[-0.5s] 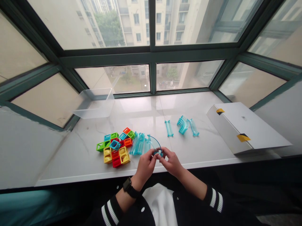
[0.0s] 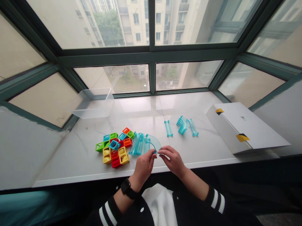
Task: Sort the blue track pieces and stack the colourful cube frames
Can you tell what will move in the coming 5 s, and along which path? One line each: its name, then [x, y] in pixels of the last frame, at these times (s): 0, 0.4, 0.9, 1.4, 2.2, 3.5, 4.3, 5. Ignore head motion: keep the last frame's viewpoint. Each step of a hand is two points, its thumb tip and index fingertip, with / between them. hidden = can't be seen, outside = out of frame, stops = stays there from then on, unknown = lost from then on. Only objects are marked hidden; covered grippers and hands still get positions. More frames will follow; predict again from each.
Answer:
curved translucent blue track piece: [155, 142] [164, 136] [184, 129] [190, 124] [185, 121] [185, 121] [185, 121] [186, 124]
left hand: [155, 155]/[157, 153] [151, 156]/[152, 150] [152, 160]/[156, 155] [177, 142]/[178, 138] [182, 126]/[182, 125] [180, 126]/[181, 125] [180, 126]/[181, 125] [137, 152]/[137, 150]
right hand: [162, 154]/[157, 153] [172, 148]/[168, 146] [186, 142]/[184, 140] [192, 135]/[189, 132] [188, 128]/[185, 126] [186, 128]/[184, 125] [187, 129]/[185, 125] [175, 149]/[172, 148]

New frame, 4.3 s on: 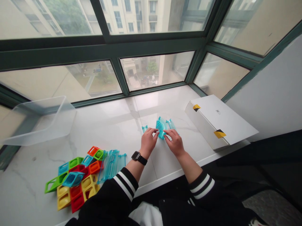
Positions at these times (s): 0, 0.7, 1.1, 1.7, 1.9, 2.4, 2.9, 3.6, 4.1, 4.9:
straight translucent blue track piece: [122, 165] [122, 165] [122, 165] [129, 169] [129, 169] [135, 161] [135, 161] [132, 163] stops
left hand: [158, 132]/[159, 131] [105, 184]/[107, 179] [117, 185]/[118, 188] [127, 183]/[127, 181] [128, 182]/[130, 181] [135, 178]/[135, 175] [134, 179]/[135, 174] [135, 175]/[136, 179] [136, 179]/[137, 180] [135, 174]/[135, 182]
right hand: [166, 135]/[163, 131] [155, 161]/[152, 161] [132, 182]/[124, 174] [135, 184]/[130, 180] [135, 183]/[131, 180] [141, 175]/[138, 164] [140, 176]/[137, 165] [137, 178]/[137, 175] [139, 175]/[139, 177] [140, 176]/[138, 167]

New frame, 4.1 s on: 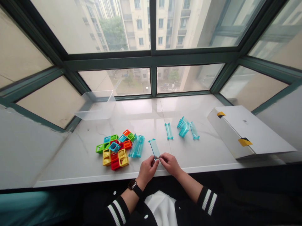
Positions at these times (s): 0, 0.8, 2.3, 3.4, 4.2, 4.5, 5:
straight translucent blue track piece: [155, 149] [154, 148] [169, 129] stops
left hand: [158, 160]/[157, 162] [157, 156]/[156, 163] [168, 137]/[169, 136] [167, 138]/[167, 138] [167, 138]/[167, 138] [167, 138]/[167, 138] [167, 142]/[166, 136]
right hand: [160, 158]/[159, 161] [161, 160]/[160, 152] [174, 137]/[171, 133] [174, 138]/[170, 135] [174, 138]/[170, 135] [173, 138]/[170, 135] [173, 141]/[172, 141]

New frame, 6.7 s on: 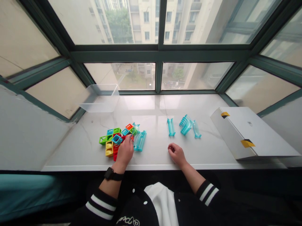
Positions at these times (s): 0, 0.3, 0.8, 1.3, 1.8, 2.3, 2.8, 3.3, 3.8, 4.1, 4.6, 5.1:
wavy translucent blue track piece: [134, 134] [153, 142] [163, 152] [161, 150] [160, 151] [163, 148] [159, 144] [180, 132] [202, 127] [196, 126] stops
left hand: [131, 141]/[132, 135] [149, 149]/[151, 145] [158, 156]/[161, 153] [154, 150]/[154, 149] [155, 151]/[155, 148] [158, 157]/[157, 158] [158, 158]/[157, 159] [157, 157]/[158, 151] [156, 156]/[157, 151] [156, 156]/[158, 154] [157, 157]/[158, 157] [157, 157]/[159, 158]
right hand: [170, 149]/[169, 150] [169, 148]/[168, 148] [171, 147]/[168, 145] [170, 147]/[169, 148] [165, 149]/[168, 150] [168, 145]/[174, 139] [156, 160]/[157, 155] [177, 146]/[177, 140] [202, 135]/[203, 131] [197, 131]/[198, 129] [195, 130]/[196, 128] [194, 132]/[196, 128]

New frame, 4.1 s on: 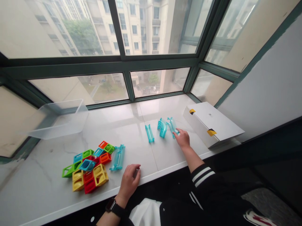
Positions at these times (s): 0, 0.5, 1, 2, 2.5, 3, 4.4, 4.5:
curved translucent blue track piece: hidden hidden hidden [113, 161] [113, 161] [115, 159] [138, 163] [138, 162]
left hand: [139, 170]/[141, 167] [139, 170]/[141, 171] [139, 171]/[142, 171] [138, 171]/[141, 170] [116, 164]/[116, 161] [116, 160]/[115, 163] [131, 165]/[135, 164] [132, 165]/[136, 163]
right hand: [174, 132]/[175, 129] [172, 131]/[174, 128] [172, 133]/[173, 129] [157, 156]/[155, 157] [150, 161]/[147, 163] [150, 162]/[148, 163] [143, 166]/[142, 171] [141, 172]/[142, 175]

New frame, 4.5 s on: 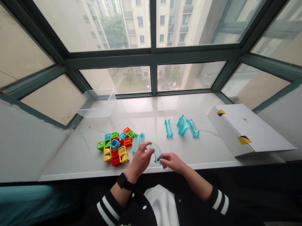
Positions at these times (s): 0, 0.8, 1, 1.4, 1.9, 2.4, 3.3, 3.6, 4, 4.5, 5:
curved translucent blue track piece: [157, 151] [161, 146] [161, 146] [160, 146] [168, 140] [181, 122] [185, 120] stops
left hand: [151, 152]/[154, 151] [158, 155]/[159, 154] [158, 156]/[159, 155] [160, 156]/[160, 156] [167, 150]/[166, 149] [180, 132]/[180, 131] [182, 129]/[184, 124] stops
right hand: [159, 160]/[158, 163] [161, 156]/[161, 158] [161, 159]/[160, 157] [165, 157]/[164, 151] [172, 152]/[169, 150] [187, 135]/[183, 133] [189, 127]/[187, 125] stops

